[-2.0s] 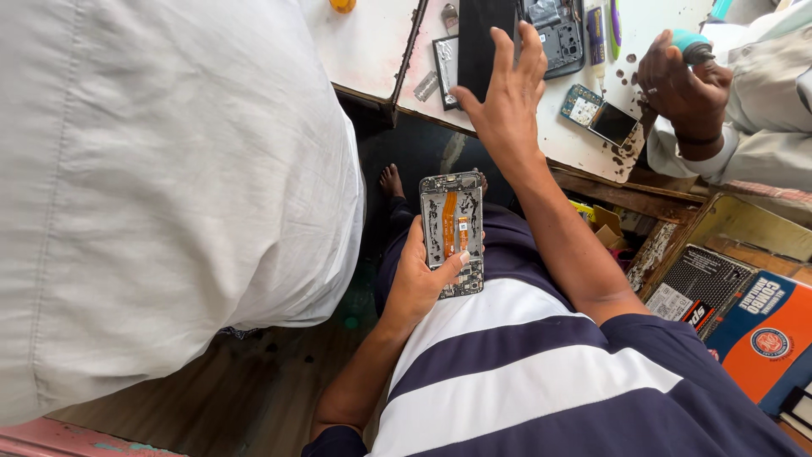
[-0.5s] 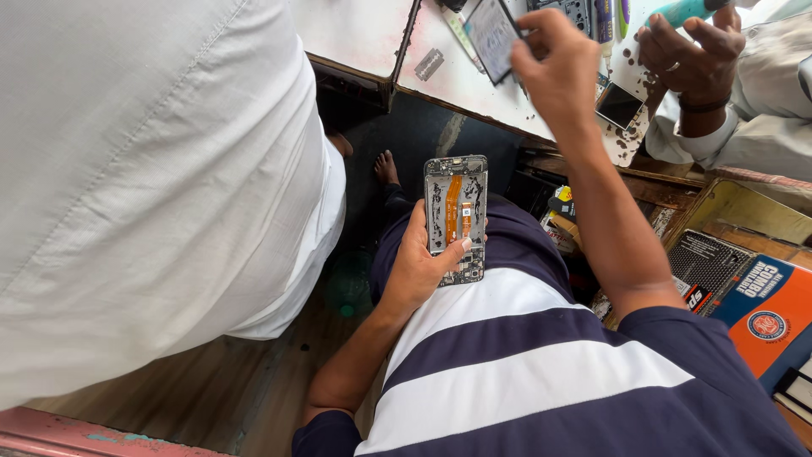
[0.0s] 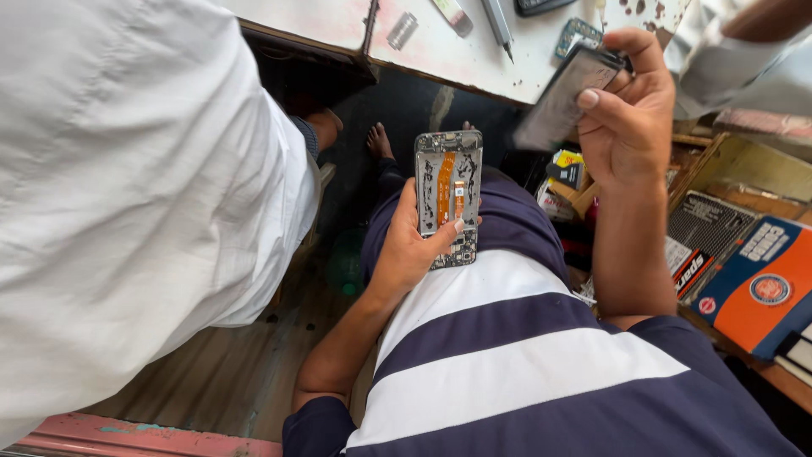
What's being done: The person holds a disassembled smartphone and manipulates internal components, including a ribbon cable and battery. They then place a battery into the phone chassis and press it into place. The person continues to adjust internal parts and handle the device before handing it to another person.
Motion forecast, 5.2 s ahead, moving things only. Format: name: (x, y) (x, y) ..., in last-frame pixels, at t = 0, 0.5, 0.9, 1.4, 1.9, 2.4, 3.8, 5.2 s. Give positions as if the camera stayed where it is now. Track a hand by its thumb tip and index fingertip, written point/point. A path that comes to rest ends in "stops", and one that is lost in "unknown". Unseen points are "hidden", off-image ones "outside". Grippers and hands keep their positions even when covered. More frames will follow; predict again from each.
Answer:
opened smartphone chassis: (448, 199) (460, 197) (473, 208) (466, 217) (458, 213) (466, 213) (482, 205) (498, 208)
phone battery with white label: (567, 99) (549, 113) (547, 155) (501, 230) (480, 229) (482, 226) (495, 225) (506, 231)
left hand: (459, 222)/(447, 183) (466, 230)/(457, 182) (451, 237)/(457, 166) (447, 194)/(447, 178) (463, 173)/(459, 173) (478, 170)/(473, 170) (473, 216)/(463, 177) (487, 219)/(482, 156)
right hand: (579, 90)/(604, 37) (557, 92)/(562, 50) (565, 158)/(559, 120) (521, 245)/(509, 209) (494, 278)/(485, 214) (497, 273)/(485, 214) (510, 267)/(501, 222) (512, 264)/(515, 217)

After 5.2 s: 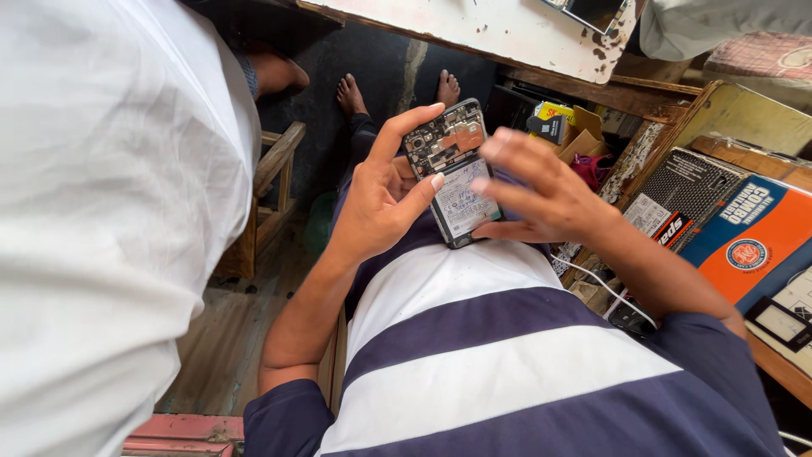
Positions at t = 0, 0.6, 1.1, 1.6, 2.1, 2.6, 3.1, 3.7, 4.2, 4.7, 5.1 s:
opened smartphone chassis: (454, 171) (454, 169) (460, 172) (465, 180) (486, 188) (494, 189) (491, 189) (477, 164) (513, 224) (510, 239) (566, 240)
phone battery with white label: (464, 197) (464, 192) (470, 196) (473, 203) (490, 212) (498, 212) (494, 214) (492, 185) (533, 234) (524, 250) hidden
left hand: (442, 184)/(433, 110) (438, 175)/(432, 101) (449, 183)/(446, 107) (461, 193)/(457, 117) (485, 198)/(494, 134) (493, 200)/(508, 137) (492, 199)/(506, 134) (476, 211)/(462, 85) (522, 228)/(517, 217) (536, 229)/(563, 217) (563, 226)/(595, 208)
right hand: (473, 233)/(472, 182) (487, 221)/(475, 173) (485, 208)/(480, 174) (482, 202)/(483, 183) (510, 186)/(511, 160) (513, 186)/(519, 163) (507, 184)/(514, 157) (510, 195)/(491, 171) (534, 228)/(501, 209) (504, 238)/(475, 220) (561, 250)/(567, 231)

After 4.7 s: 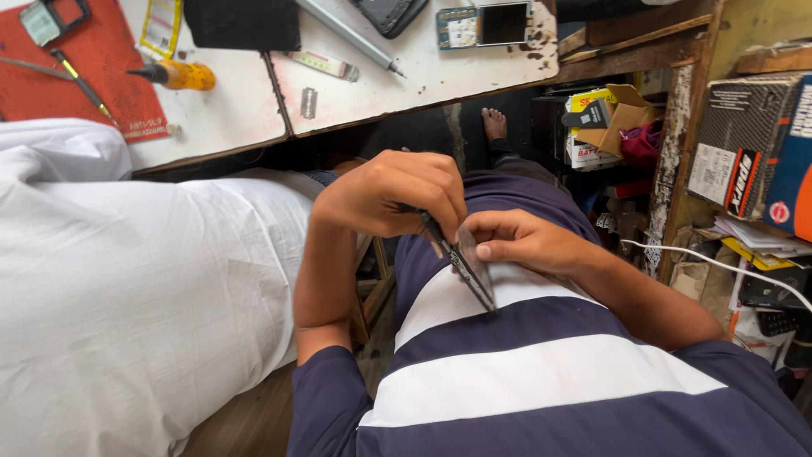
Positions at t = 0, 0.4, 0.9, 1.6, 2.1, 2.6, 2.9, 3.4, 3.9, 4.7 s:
opened smartphone chassis: (457, 256) (486, 246) (497, 245) (502, 245) (500, 244) (496, 246) (494, 246) (493, 246) stops
left hand: (445, 248)/(449, 235) (472, 237)/(488, 214) (483, 238)/(511, 214) (493, 239)/(519, 216) (492, 236)/(521, 214) (490, 241)/(516, 215) (487, 244)/(513, 219) (486, 244)/(510, 216) (483, 242)/(505, 216) (481, 239)/(503, 214)
right hand: (475, 253)/(452, 244) (498, 254)/(493, 236) (508, 251)/(515, 245) (515, 249)/(523, 247) (515, 248)/(523, 243) (514, 250)/(516, 238) (511, 250)/(513, 242) (508, 249)/(512, 242) (508, 249)/(509, 240) (505, 245)/(503, 234)

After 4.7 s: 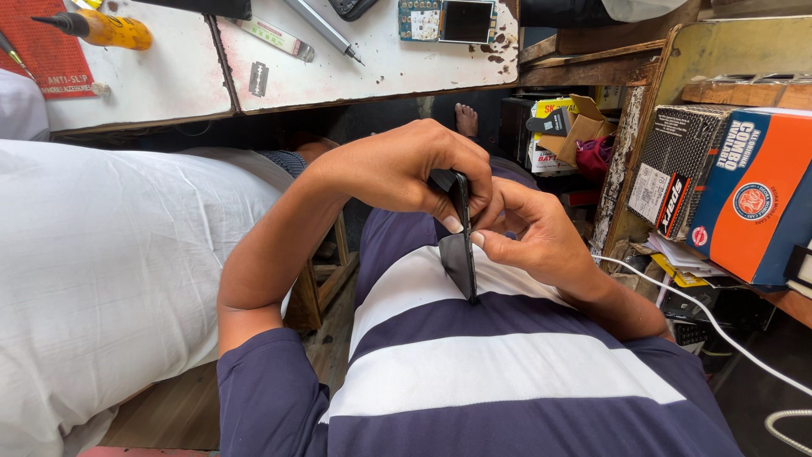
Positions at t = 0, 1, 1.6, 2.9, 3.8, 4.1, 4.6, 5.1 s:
opened smartphone chassis: (458, 237) (457, 235) (460, 169) (452, 215) (451, 220) (457, 207) (460, 154) (425, 143)
phone battery with white label: hidden hidden hidden (473, 196) (476, 199) (477, 191) (477, 147) (439, 141)
left hand: (452, 233)/(476, 209) (454, 228)/(471, 202) (465, 162)/(465, 122) (412, 217)/(426, 199) (421, 217)/(429, 198) (393, 175)/(387, 160) (352, 158)/(394, 124) (406, 171)/(374, 126)
right hand: (475, 240)/(474, 229) (477, 237)/(482, 231) (475, 215)/(480, 159) (479, 225)/(478, 218) (485, 230)/(489, 213) (485, 223)/(485, 210) (472, 180)/(461, 181) (496, 162)/(489, 139)

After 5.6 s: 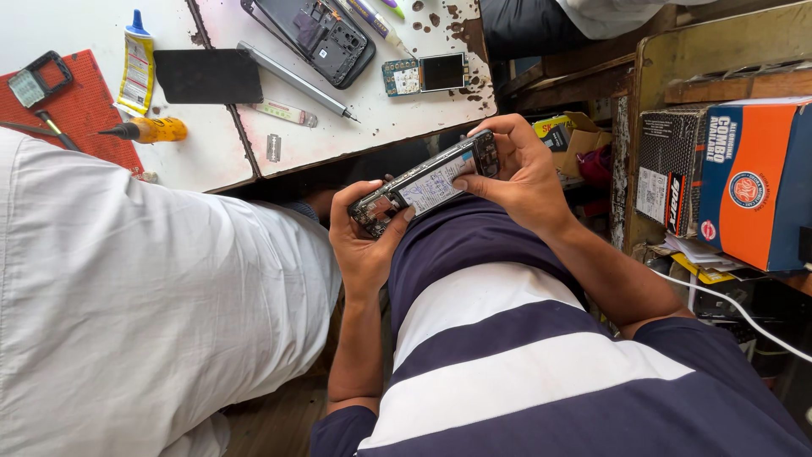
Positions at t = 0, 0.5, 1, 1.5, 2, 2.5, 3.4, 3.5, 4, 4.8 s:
opened smartphone chassis: (424, 183) (428, 190) (430, 191) (438, 187) (449, 188) (425, 177) (440, 226) (438, 229) (437, 220) (439, 218)
phone battery with white label: (436, 183) (438, 194) (437, 191) (444, 186) (446, 189) (446, 186) (451, 249) (450, 251) (448, 241) (447, 240)
left hand: (411, 213)/(377, 186) (409, 208)/(403, 183) (413, 200)/(406, 183) (424, 199)/(417, 182) (431, 184)/(429, 177) (408, 203)/(379, 165) (420, 233)/(406, 182) (420, 233)/(405, 186) (422, 229)/(408, 184) (431, 231)/(399, 176)
right hand: (458, 183)/(474, 135) (459, 190)/(468, 148) (461, 180)/(467, 147) (465, 177)/(472, 145) (466, 176)/(474, 148) (466, 200)/(470, 157) (466, 236)/(476, 207) (465, 242)/(475, 211) (465, 224)/(465, 195) (468, 209)/(462, 188)

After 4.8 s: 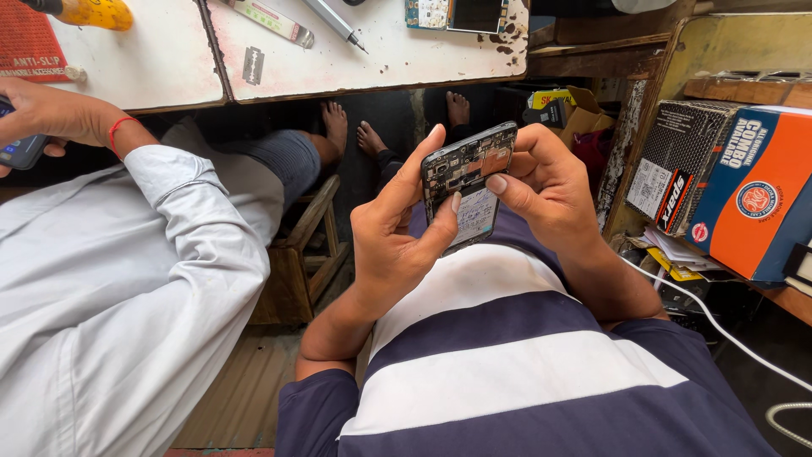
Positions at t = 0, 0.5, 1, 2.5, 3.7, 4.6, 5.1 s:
opened smartphone chassis: (467, 188) (470, 187) (455, 189) (293, 123) (167, 147) (128, 114) (15, 28)
phone battery with white label: (472, 215) (475, 210) (459, 211) (304, 136) (183, 159) (143, 124) (37, 44)
left hand: (459, 203)/(436, 130) (461, 202)/(442, 138) (448, 196)/(425, 127) (290, 143)/(270, 108) (170, 165)/(145, 136) (129, 131)/(94, 105) (15, 56)/outside
right hand: (498, 183)/(495, 157) (496, 179)/(495, 157) (485, 172)/(482, 150) (313, 136)/(301, 96) (229, 9)/outside outside outside

